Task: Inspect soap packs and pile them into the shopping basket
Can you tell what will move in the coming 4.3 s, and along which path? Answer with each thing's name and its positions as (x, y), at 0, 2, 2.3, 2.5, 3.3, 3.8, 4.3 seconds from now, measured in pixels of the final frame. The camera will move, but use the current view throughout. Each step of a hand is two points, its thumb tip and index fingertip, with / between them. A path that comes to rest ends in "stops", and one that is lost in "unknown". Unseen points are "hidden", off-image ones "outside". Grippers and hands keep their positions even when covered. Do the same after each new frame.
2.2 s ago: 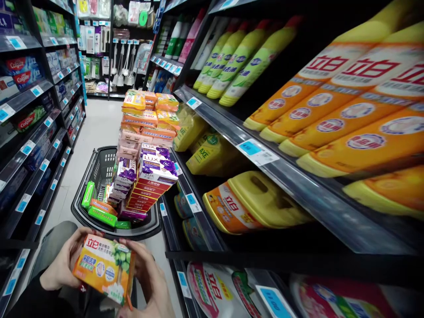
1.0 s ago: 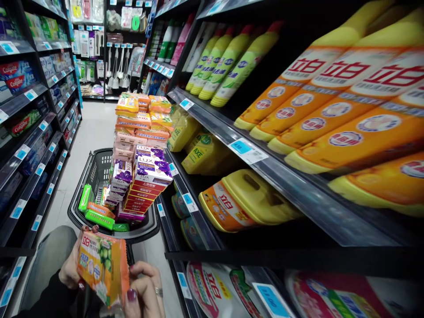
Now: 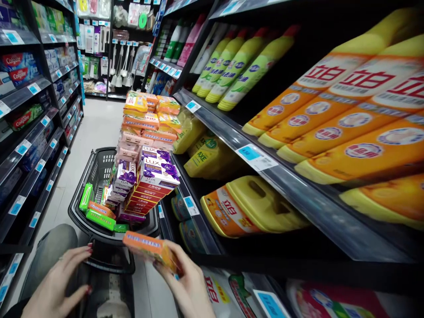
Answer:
orange soap pack: (151, 251) (123, 230) stops
orange soap pack: hidden (192, 82) (126, 250) (101, 289) (98, 307) (87, 284) (101, 276)
right hand: (152, 259)/(153, 243) (208, 57)/(199, 78) (150, 231)/(138, 230) (123, 254)/(103, 264) outside/(108, 282) (109, 280)/(107, 259) (123, 276)/(117, 272)

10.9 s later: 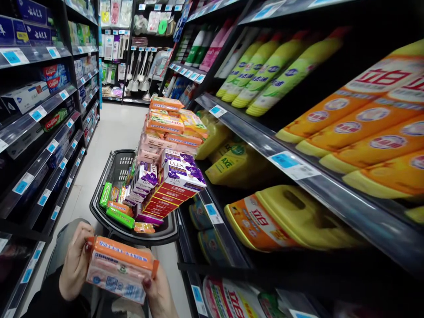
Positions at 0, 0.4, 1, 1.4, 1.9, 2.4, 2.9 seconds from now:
orange soap pack: (121, 269) (117, 257) (124, 249) (120, 250) (130, 259) (163, 220) (143, 217)
left hand: (87, 239)/(94, 249) (80, 235)/(85, 237) (98, 219)/(96, 233) (100, 219)/(99, 230) (117, 269)/(119, 281) (107, 253)/(112, 245) (110, 236)/(113, 236)
right hand: (146, 273)/(122, 257) (140, 270)/(126, 261) (150, 247)/(137, 246) (143, 250)/(128, 251) (140, 252)/(128, 236) (170, 231)/(167, 221) (142, 222)/(142, 214)

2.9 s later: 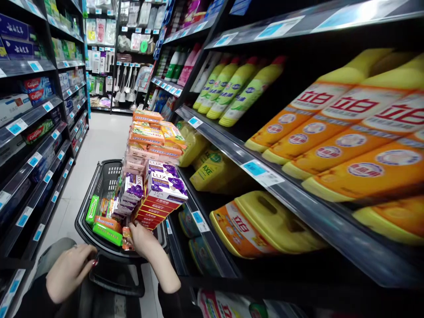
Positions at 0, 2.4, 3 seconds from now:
orange soap pack: (148, 117) (90, 308) outside
left hand: (93, 258)/(97, 258) (79, 281)/outside outside/(91, 283)
right hand: (129, 237)/(129, 228) (109, 295)/(97, 288) outside/(111, 308)

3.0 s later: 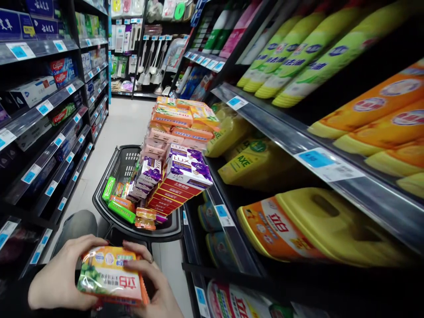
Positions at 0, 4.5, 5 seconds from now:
orange soap pack: hidden (186, 104) (170, 95)
left hand: (95, 303)/(106, 244) (178, 122)/(185, 99) (175, 109)/(180, 93)

